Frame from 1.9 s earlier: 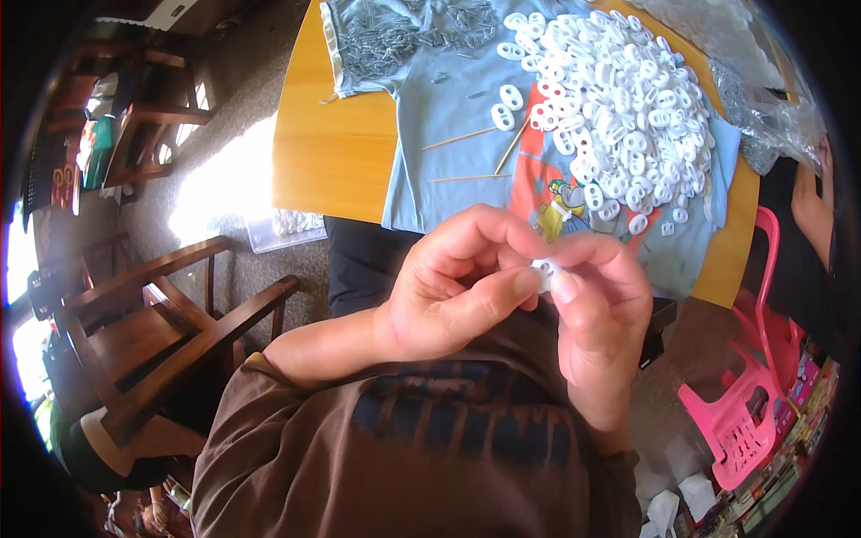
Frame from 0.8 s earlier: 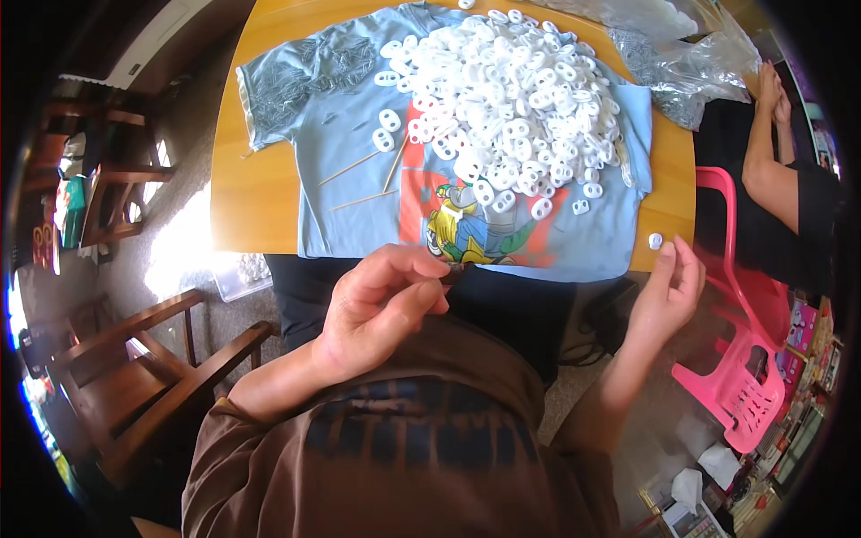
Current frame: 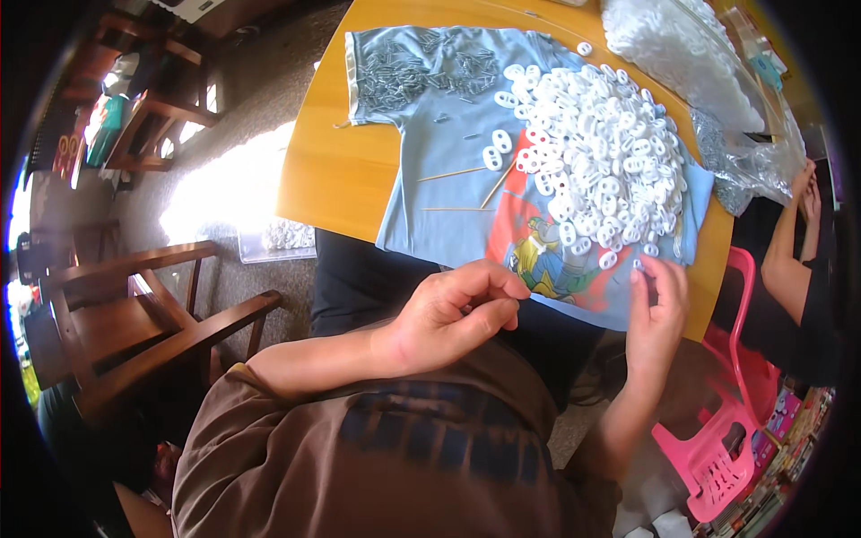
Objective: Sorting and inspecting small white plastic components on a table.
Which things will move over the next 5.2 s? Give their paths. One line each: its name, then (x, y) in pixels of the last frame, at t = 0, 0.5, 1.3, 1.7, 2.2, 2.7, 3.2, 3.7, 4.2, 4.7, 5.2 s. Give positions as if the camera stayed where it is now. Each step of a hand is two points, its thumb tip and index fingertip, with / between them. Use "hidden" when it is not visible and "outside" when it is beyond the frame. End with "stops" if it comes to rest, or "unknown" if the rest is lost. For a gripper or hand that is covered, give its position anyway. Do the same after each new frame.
small white plastic insert: (638, 265) (640, 263) (549, 295) (532, 293) (535, 297) (493, 241) (460, 203) (455, 204) (470, 212) (486, 240) (486, 247)
small metal spring: hidden hidden hidden hidden hidden hidden hidden hidden (488, 225) (498, 248) (493, 254)
left hand: (504, 309)/(516, 298) (496, 298)/(511, 287) (529, 315)/(554, 283) (519, 312)/(534, 286) (516, 302)/(537, 287) (478, 252)/(484, 243) (453, 217)/(453, 203) (450, 215)/(450, 202) (454, 217)/(474, 199) (474, 244)/(489, 229) (471, 256)/(487, 239)
right hand: (642, 274)/(648, 261) (646, 269)/(652, 265) (571, 288)/(547, 281) (550, 286)/(533, 282) (552, 298)/(539, 299) (540, 245)/(546, 245) (484, 104)/(490, 101) (486, 113)/(493, 109) (496, 227)/(509, 203) (510, 254)/(523, 241) (506, 262)/(511, 255)

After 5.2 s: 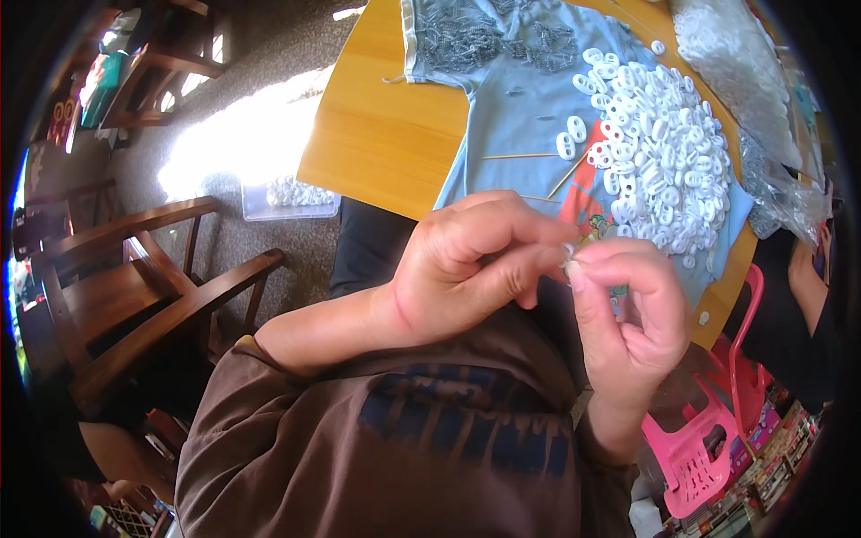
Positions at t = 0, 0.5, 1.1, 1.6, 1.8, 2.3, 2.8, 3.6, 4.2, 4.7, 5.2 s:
small white plastic insert: (568, 253) (566, 266) (564, 253) (557, 250) (530, 210) (521, 201) (513, 194) (517, 195) (571, 255) (571, 268) (567, 273)
white oval two-hole plastic housing: (565, 145) (565, 145) (565, 145) (565, 145) (565, 145) (572, 138) (574, 124) (584, 137) (592, 149) stops
small metal spring: hidden hidden hidden hidden hidden hidden hidden (557, 105) (586, 258) (583, 272) (574, 275)
left hand: (545, 258)/(565, 242) (536, 264)/(570, 253) (544, 253)/(565, 237) (535, 248)/(553, 233) (512, 213)/(529, 196) unknown
right hand: (580, 268)/(594, 267) (579, 277)/(591, 274) (578, 273)/(594, 254) (574, 258)/(582, 251) (594, 190)/(601, 182) (571, 142)/(580, 133) (573, 135)/(576, 118) (571, 116)/(581, 123) (597, 270)/(615, 251) (593, 280)/(610, 267) (583, 279)/(594, 276)

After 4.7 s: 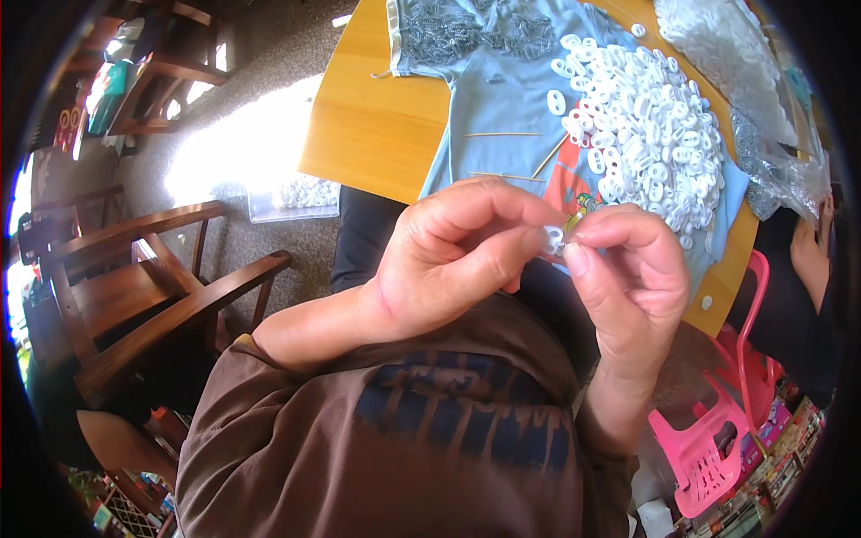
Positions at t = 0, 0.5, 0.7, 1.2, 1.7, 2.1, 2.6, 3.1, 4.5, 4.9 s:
small white plastic insert: (553, 239) (550, 245) (554, 246) (558, 250) (549, 245) (530, 215) (503, 194) (530, 204) (553, 231) (550, 230)
white oval two-hole plastic housing: (573, 128) (573, 128) (573, 128) (573, 128) (573, 128) (573, 128) (570, 127) (584, 198) (587, 231) (583, 230)
small metal spring: (565, 242) (557, 247) (559, 250) (565, 258) (556, 248) (547, 219) (521, 198) (547, 206) (569, 232) (565, 232)
left hand: (529, 241)/(552, 222) (525, 243)/(549, 231) (529, 246)/(551, 234) (530, 251)/(553, 240) (528, 249)/(550, 239) (514, 215)/(527, 203) (486, 191)/(503, 180) (508, 200)/(530, 180) (536, 228)/(554, 208) (534, 230)/(553, 210)
right hand: (576, 251)/(592, 235) (568, 251)/(577, 245) (566, 258)/(578, 250) (573, 263)/(590, 253) (563, 255)/(577, 246) (565, 226)/(576, 212) (582, 139)/(582, 118) (607, 204)/(593, 171) (612, 231)/(597, 200) (607, 226)/(590, 201)

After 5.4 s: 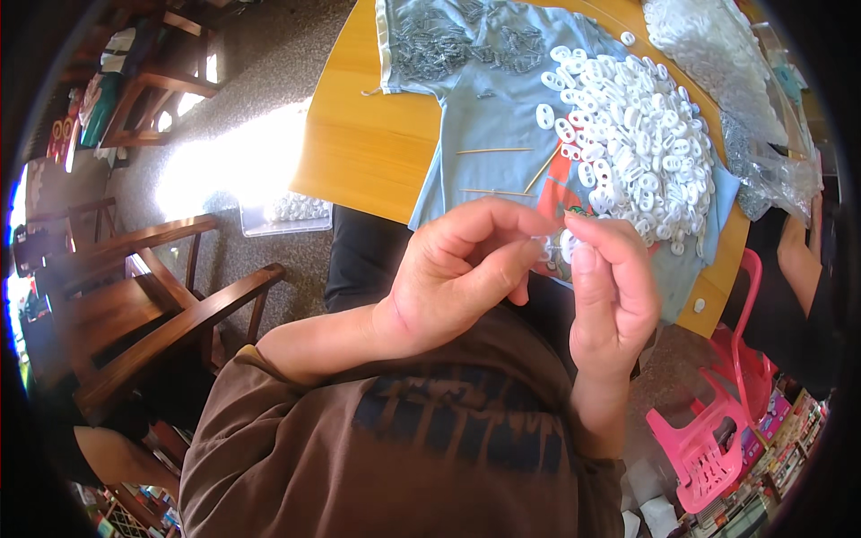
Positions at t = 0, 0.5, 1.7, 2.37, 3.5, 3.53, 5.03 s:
small white plastic insert: (545, 249) (550, 255) (572, 306) (565, 352) (565, 382) (566, 383) (671, 324)
white oval two-hole plastic housing: (569, 246) (570, 251) (591, 307) (584, 360) (582, 390) (583, 390) (688, 320)
left hand: (530, 252)/(544, 230) (532, 268)/(551, 229) (549, 325)/(568, 285) (554, 364)/(572, 328) (545, 396)/(587, 349) (546, 395)/(588, 347) (636, 344)/(670, 300)
right hand: (581, 245)/(577, 222) (577, 257)/(575, 223) (568, 326)/(582, 258) (581, 360)/(595, 331) (581, 391)/(593, 365) (581, 393)/(594, 366) (673, 340)/(686, 293)

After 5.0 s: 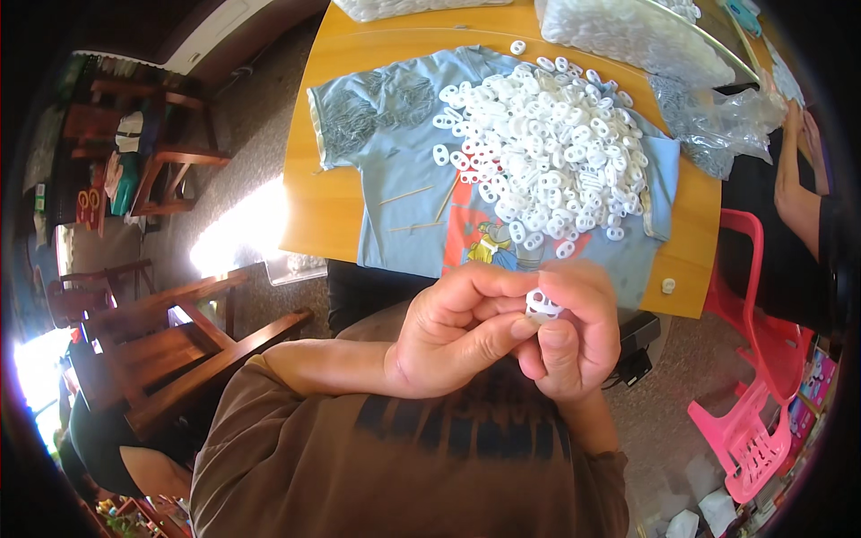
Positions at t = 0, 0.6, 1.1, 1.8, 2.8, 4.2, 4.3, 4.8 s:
small white plastic insert: (540, 309) (522, 296) (505, 319) (401, 279) hidden hidden hidden hidden
white oval two-hole plastic housing: (543, 303) (527, 293) (509, 315) (401, 274) hidden hidden hidden hidden
left hand: (511, 331)/(533, 287) (499, 315)/(512, 278) (484, 335)/(502, 293) (385, 290)/(398, 262) (240, 251)/(227, 237) (448, 209)/(454, 192) (444, 219)/(450, 202) (399, 220)/(397, 209)
right hand: (544, 324)/(546, 277) (524, 311)/(525, 271) (495, 335)/(511, 284) (406, 296)/(405, 256) (399, 295)/(380, 284) (613, 260)/(622, 243) (623, 254)/(631, 238) (448, 164)/(437, 127)

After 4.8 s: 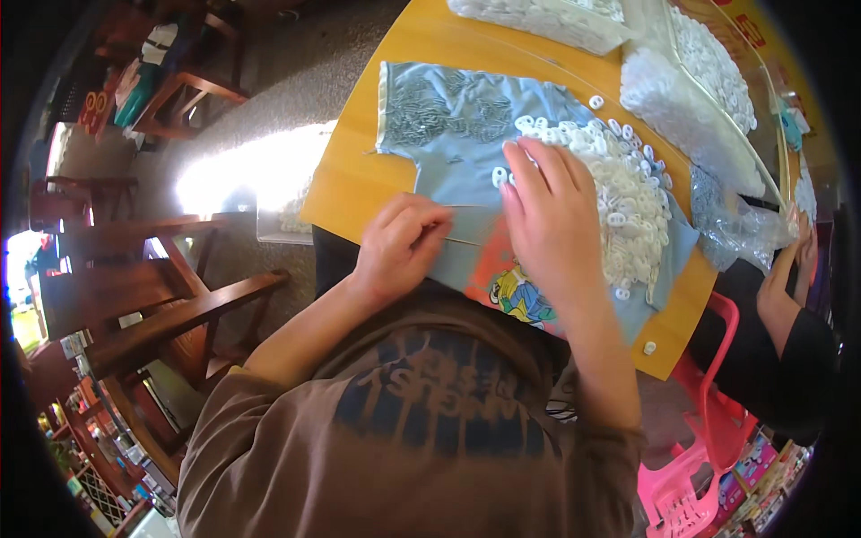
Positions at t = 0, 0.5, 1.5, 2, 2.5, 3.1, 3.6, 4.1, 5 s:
small white plastic insert: hidden hidden hidden hidden hidden hidden (479, 251) (503, 280) (496, 289)
small metal spring: hidden hidden hidden hidden hidden hidden (493, 258) (513, 282) (506, 290)
left hand: (441, 225)/(445, 215) (452, 238)/(456, 224) (451, 237)/(456, 224) (451, 239)/(454, 225) (452, 239)/(457, 227) (451, 242)/(456, 229) (464, 259)/(481, 239) (486, 285)/(504, 266) (478, 292)/(495, 274)
right hand: (511, 191)/(517, 156) (489, 198)/(493, 151) (498, 177)/(493, 157) (495, 180)/(483, 159) (491, 157)/(494, 158) (481, 162)/(485, 158) (504, 268)/(525, 238) (516, 295)/(535, 270) (513, 300)/(528, 288)

